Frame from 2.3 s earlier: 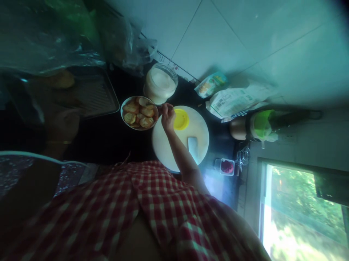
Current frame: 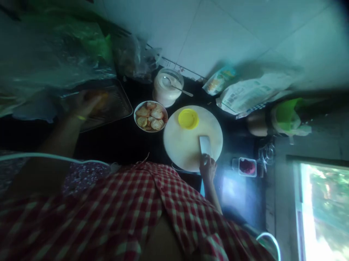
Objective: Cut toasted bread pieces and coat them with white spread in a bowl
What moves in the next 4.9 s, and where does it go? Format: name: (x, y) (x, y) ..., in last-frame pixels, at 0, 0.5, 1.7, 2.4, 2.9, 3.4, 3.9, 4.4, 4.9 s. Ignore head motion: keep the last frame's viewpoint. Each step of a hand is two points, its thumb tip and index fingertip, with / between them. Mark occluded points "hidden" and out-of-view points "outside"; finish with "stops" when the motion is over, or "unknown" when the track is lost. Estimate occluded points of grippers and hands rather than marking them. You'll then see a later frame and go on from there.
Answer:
cleaver with a dark handle: (205, 147) (214, 151) (191, 145) (191, 144) (186, 137) (184, 140) (188, 146) (188, 141) (181, 141)
toasted bread roll: (98, 99) (177, 143) (180, 143) (180, 144) (181, 144) (184, 142) stops
left hand: (106, 98)/(99, 94) (177, 148)/(176, 139) (180, 148)/(180, 144) (178, 146)/(178, 145) (179, 147)/(176, 145) (178, 146)/(176, 146) stops
right hand: (204, 160)/(206, 154) (212, 166)/(210, 158) (196, 163)/(192, 158) (196, 162)/(190, 156) (190, 154)/(185, 148) (188, 159)/(183, 152) (192, 165)/(187, 160) (190, 158)/(187, 153) (184, 157)/(181, 152)

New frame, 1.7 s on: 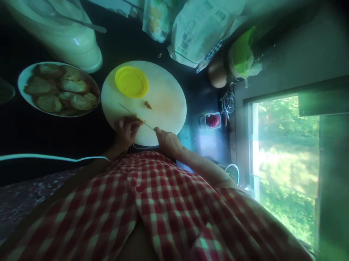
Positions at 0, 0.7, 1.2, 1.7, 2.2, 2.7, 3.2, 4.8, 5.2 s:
cleaver with a dark handle: (140, 120) (138, 118) (129, 111) (127, 115) (132, 122) (130, 115) (125, 117) (172, 110) (172, 112)
toasted bread roll: (135, 121) (135, 123) (136, 121) (139, 117) (142, 117) (141, 117) (142, 116) (143, 111) (145, 111)
left hand: (139, 126)/(138, 122) (134, 125)/(135, 124) (134, 125)/(134, 124) (134, 125)/(134, 125) (133, 126)/(133, 126) (131, 126)/(132, 125) (132, 126)/(134, 127) (133, 116)/(131, 109) (86, 86)/(71, 79)
right hand: (160, 137)/(155, 133) (159, 136)/(152, 132) (151, 130)/(145, 125) (151, 136)/(144, 130) (154, 141)/(149, 137) (150, 134)/(147, 130) (146, 135)/(142, 131) (176, 127)/(173, 117) (175, 128)/(173, 120)

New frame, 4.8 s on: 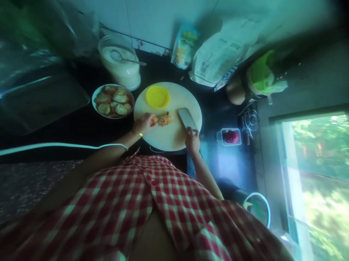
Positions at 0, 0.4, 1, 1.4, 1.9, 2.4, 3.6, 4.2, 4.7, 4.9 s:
toasted bread roll: (162, 120) (164, 120) (164, 120) (164, 120) (165, 121) (163, 122) (149, 122) stops
left hand: (154, 123)/(154, 117) (126, 99)/(119, 94) (107, 102)/(104, 100) (110, 108)/(110, 105) (114, 117)/(114, 119) (162, 127)/(163, 117) (111, 119)/(103, 105) (109, 115)/(100, 104) (134, 123)/(131, 116) (149, 128)/(148, 118)
right hand: (191, 137)/(189, 128) (189, 138)/(189, 130) (182, 131)/(180, 125) (181, 130)/(179, 125) (170, 122)/(169, 117) unknown

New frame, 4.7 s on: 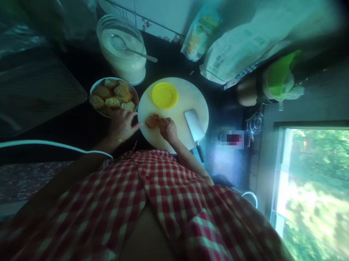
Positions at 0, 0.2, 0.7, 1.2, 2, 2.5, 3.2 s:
toasted bread roll: (153, 121) (154, 121) (145, 116) (142, 117) (136, 92) (134, 95) (134, 95)
left hand: (137, 122)/(134, 114) (152, 127)/(151, 116) (144, 123)/(143, 116) (144, 124)/(144, 116) (133, 117)/(135, 110) (127, 106)/(129, 106) (126, 102)/(127, 101)
right hand: (159, 123)/(157, 121) (155, 122)/(154, 117) (148, 109)/(143, 106) (144, 114)/(143, 110) (136, 88)/(136, 88) (170, 114)/(167, 114) (184, 123)/(180, 122)

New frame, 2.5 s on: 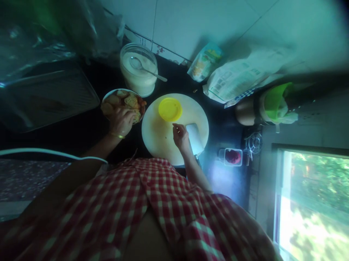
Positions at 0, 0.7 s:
right hand: (173, 125)/(170, 125) (186, 136)/(182, 134)

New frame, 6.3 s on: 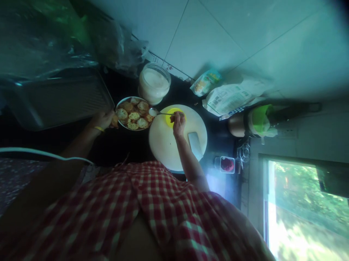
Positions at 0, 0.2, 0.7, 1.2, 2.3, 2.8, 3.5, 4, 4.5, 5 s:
metal spoon: (161, 113) (160, 115) (146, 113) (144, 121) hidden (163, 83) stops
cleaver with a dark handle: (195, 146) (195, 146) (195, 146) (195, 146) (195, 146) (199, 149) (203, 152) (184, 146) (177, 137) (175, 141)
small toasted bread chunk: (114, 120) (114, 121) (114, 121) (114, 120) (106, 121) (137, 130) (169, 141) (169, 143) stops
right hand: (176, 109)/(174, 113) (175, 111)/(174, 115) (161, 106)/(159, 112) (159, 113)/(157, 119) unknown

